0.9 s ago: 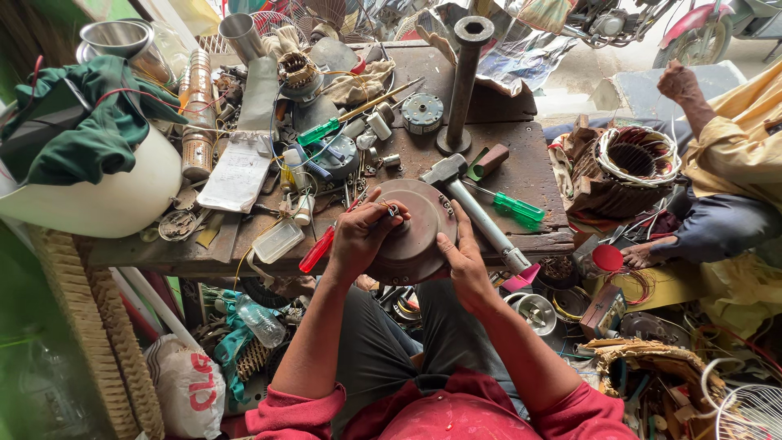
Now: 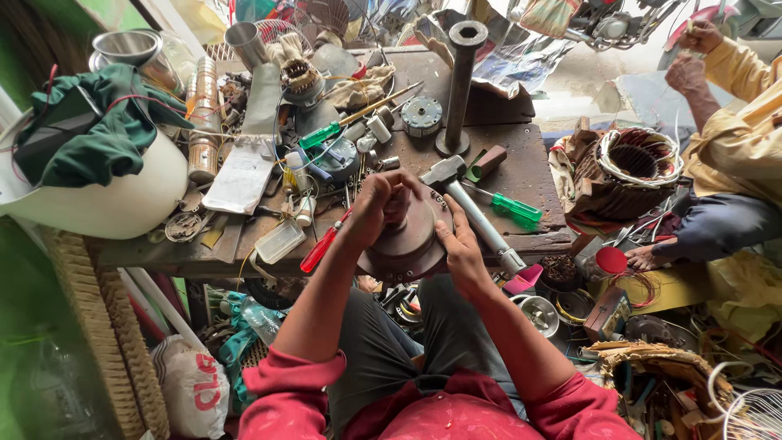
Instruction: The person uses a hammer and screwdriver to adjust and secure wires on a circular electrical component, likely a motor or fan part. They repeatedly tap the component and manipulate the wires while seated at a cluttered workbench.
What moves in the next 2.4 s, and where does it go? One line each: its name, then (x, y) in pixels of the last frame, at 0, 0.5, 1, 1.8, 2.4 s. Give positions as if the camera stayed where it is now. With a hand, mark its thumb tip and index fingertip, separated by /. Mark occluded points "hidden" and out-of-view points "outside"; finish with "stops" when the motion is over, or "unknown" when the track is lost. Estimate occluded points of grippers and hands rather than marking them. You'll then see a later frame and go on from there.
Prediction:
hammer with metal handle: (475, 215) (475, 215) (478, 211) (476, 244) (461, 235)
left hand: (384, 183)/(416, 196) (413, 220)/(394, 207) (407, 215)/(398, 206) (401, 213)/(399, 201) (398, 209)/(395, 200)
right hand: (441, 222)/(444, 196) (441, 239)/(456, 207) (458, 208)/(465, 175) (453, 225)/(472, 165) (434, 218)/(435, 154)

